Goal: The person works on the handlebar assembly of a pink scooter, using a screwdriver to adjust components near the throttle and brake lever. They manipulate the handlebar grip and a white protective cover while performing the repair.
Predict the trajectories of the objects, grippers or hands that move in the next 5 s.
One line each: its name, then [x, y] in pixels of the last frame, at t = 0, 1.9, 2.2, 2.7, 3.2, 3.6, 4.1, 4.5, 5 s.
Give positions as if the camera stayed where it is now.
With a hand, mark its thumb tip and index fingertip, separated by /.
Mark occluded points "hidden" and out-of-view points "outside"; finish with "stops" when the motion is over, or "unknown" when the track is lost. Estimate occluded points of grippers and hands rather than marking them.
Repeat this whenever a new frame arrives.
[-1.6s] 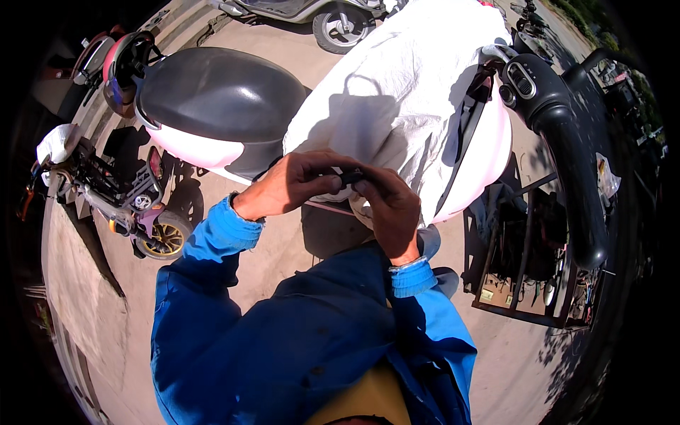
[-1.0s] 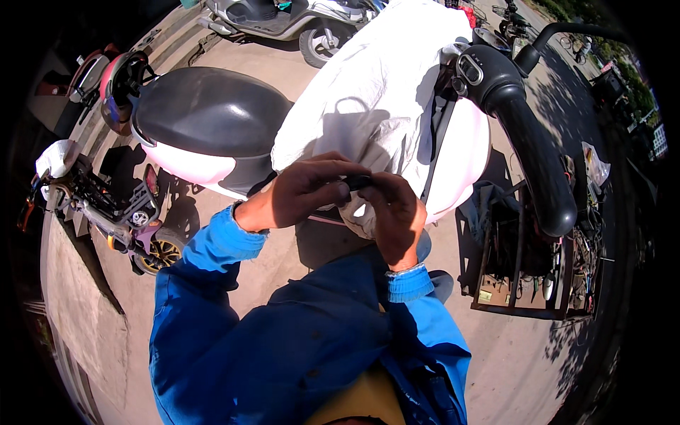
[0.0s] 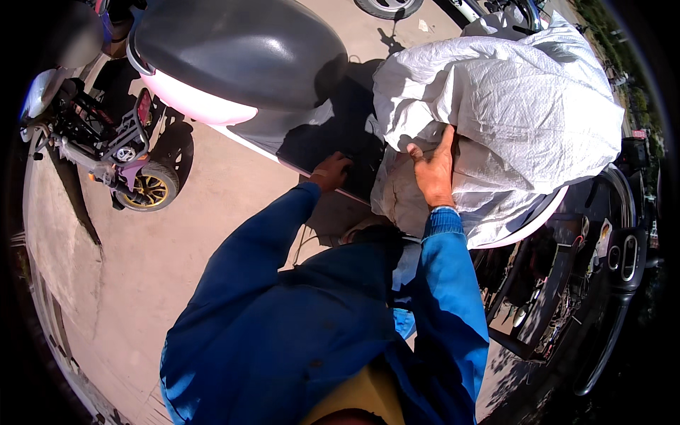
small black handlebar clamp: hidden hidden hidden hidden hidden [405, 246] [430, 260] [454, 263] [472, 268]
white woven protective cover: [494, 127] [529, 106] [571, 113] stops
small silver bolt: hidden hidden hidden hidden hidden hidden [427, 261] [451, 264] [469, 262]
left hand: [344, 174]/[351, 165] [376, 178]/[375, 177] [374, 174]/[377, 165] [364, 221]/[364, 215] [394, 244]/[393, 235] [403, 247]/[403, 237] [409, 249]/[418, 246] [435, 266]/[454, 254] [456, 269]/[479, 250]
right hand: [413, 146]/[449, 125] [405, 151]/[439, 133] [408, 148]/[437, 131] [375, 212]/[370, 206] [404, 232]/[384, 226] [421, 250]/[398, 241] [439, 267]/[429, 250] [462, 264]/[445, 250] [485, 274]/[463, 258]

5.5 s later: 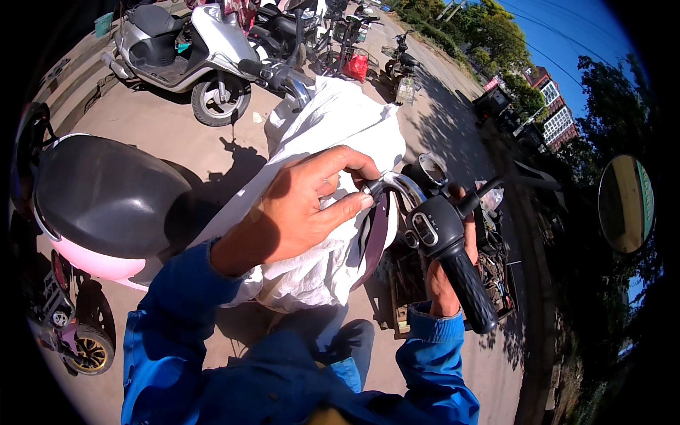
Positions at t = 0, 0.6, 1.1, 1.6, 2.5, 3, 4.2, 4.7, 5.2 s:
small black handlebar clamp: [371, 188] [408, 194] [412, 189] [414, 187] [411, 188] [413, 189] [409, 188] [418, 190] [424, 192]
small silver bolt: [365, 189] [401, 194] [404, 188] [406, 184] [406, 183] hidden hidden hidden hidden
left hand: [358, 208]/[367, 181] [396, 201]/[408, 181] [403, 198]/[411, 182] [405, 196]/[410, 178] [402, 191]/[401, 179] [402, 194]/[403, 181] [404, 189]/[397, 183] [412, 192]/[408, 186] [417, 193]/[410, 188]
right hand: [436, 224]/[463, 193] [458, 200]/[444, 173] [447, 197]/[439, 172] [448, 202]/[443, 176] [428, 200]/[433, 173] [409, 206]/[435, 171] [409, 204]/[429, 179] [393, 204]/[445, 176] [396, 190]/[451, 171]

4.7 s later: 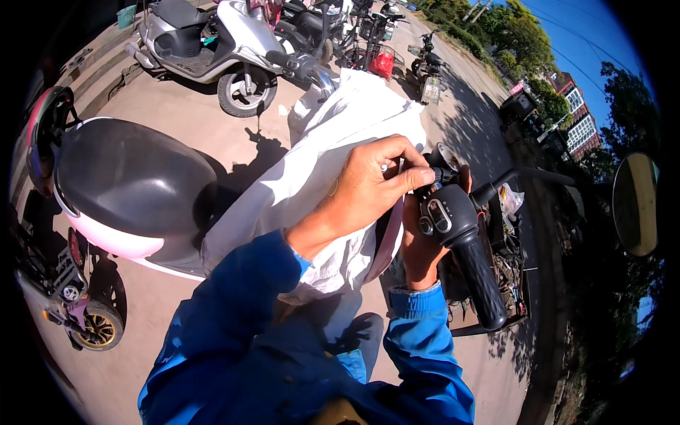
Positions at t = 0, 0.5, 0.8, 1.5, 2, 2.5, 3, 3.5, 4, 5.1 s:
small black handlebar clamp: [433, 177] [440, 179] [437, 180] [430, 177] [432, 178] [434, 178] [437, 177] [434, 181] [438, 181] [454, 179]
brake lever assembly with round mirror: [484, 193] [495, 194] [489, 197] [475, 197] [477, 197] [478, 197] [483, 197] [485, 197] [486, 199] [506, 193]
left hand: [428, 178]/[424, 173] [433, 180]/[426, 175] [424, 183]/[424, 176] [423, 179]/[420, 166] [423, 176]/[419, 171] [427, 177]/[423, 168] [420, 174]/[421, 165] [428, 178]/[425, 169] [422, 178]/[422, 168] [379, 188]/[389, 174]
right hand: [410, 192]/[461, 166] [413, 179]/[467, 162] [411, 182]/[464, 167] [394, 183]/[452, 167] [397, 184]/[456, 169] [404, 186]/[456, 171] [403, 182]/[453, 172] [410, 187]/[458, 171] [438, 191]/[467, 169] [451, 192]/[479, 166]

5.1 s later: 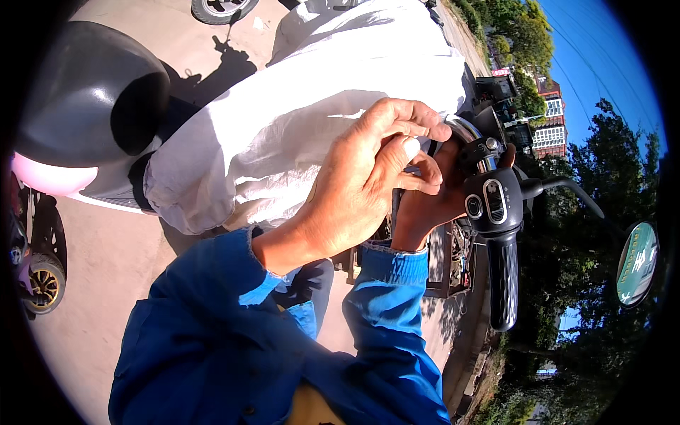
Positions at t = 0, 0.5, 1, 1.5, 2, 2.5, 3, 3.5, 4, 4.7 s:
small black handlebar clamp: [480, 151] [478, 152] [473, 153] [469, 151] [462, 149] [454, 145] [449, 141] [448, 140] stops
small silver bolt: hidden [397, 136] [453, 144] [456, 154] [459, 159] [452, 155] [451, 153] [449, 150] [448, 147] hidden
brake lever assembly with round mirror: [531, 188] [529, 188] [526, 190] [522, 191] [516, 188] [508, 184] [504, 181] [502, 179] [497, 176] [494, 178]
left hand: [422, 140]/[433, 124] [410, 134]/[428, 139] [448, 153]/[448, 134] [444, 160]/[453, 146] [449, 160]/[446, 144] [442, 157]/[442, 142] [438, 153]/[443, 138] [436, 155]/[446, 141] stops
right hand: [477, 165]/[508, 147] [456, 142]/[507, 146] [444, 147]/[501, 151] [484, 177]/[501, 150] [464, 162]/[491, 148] [459, 158]/[489, 148] [425, 145]/[483, 142] [436, 144]/[487, 142] [429, 144]/[479, 140] [422, 143]/[478, 140]

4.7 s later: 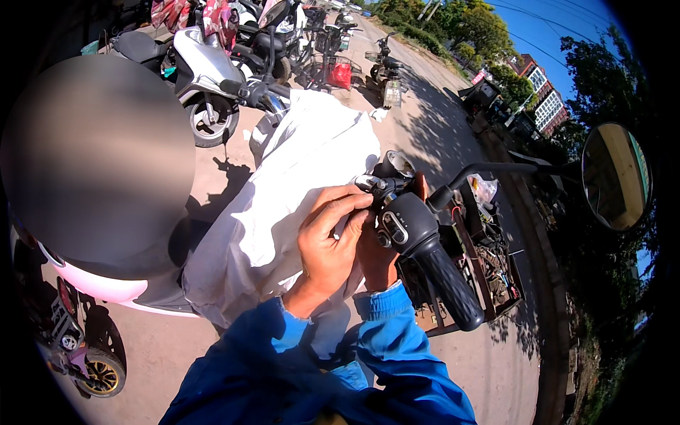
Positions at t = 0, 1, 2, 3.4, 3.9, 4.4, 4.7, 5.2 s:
small black handlebar clamp: [381, 189] [406, 190] [413, 196] [407, 192] [408, 192] [414, 196] [402, 195] [403, 196]
brake lever assembly with round mirror: [442, 198] [461, 197] [472, 203] [463, 199] [463, 199] [472, 202] [460, 201] [462, 201]
left hand: [366, 211]/[364, 198] [373, 212]/[370, 198] [378, 211]/[370, 201] stops
right hand: [361, 203]/[417, 173] [412, 210]/[434, 172] [407, 210]/[425, 184] [413, 212]/[440, 176] [408, 212]/[438, 176] [406, 210]/[426, 183] [381, 209]/[433, 175] [375, 212]/[429, 179]

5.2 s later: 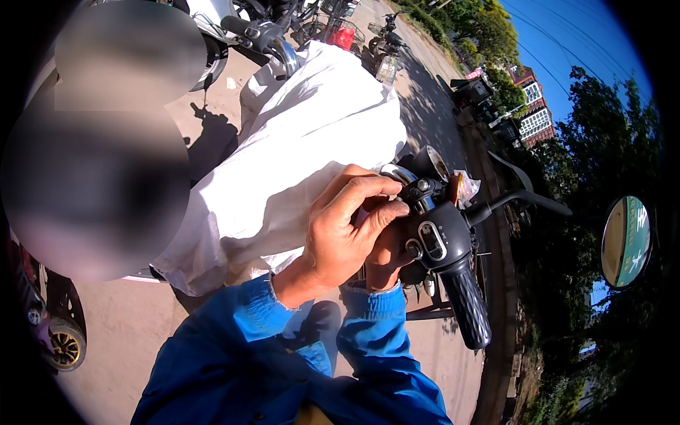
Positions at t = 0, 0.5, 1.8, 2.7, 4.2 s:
right hand: [388, 204]/[445, 178] [414, 209]/[447, 175] [389, 200]/[430, 174] [398, 204]/[447, 176] [419, 209]/[453, 179]

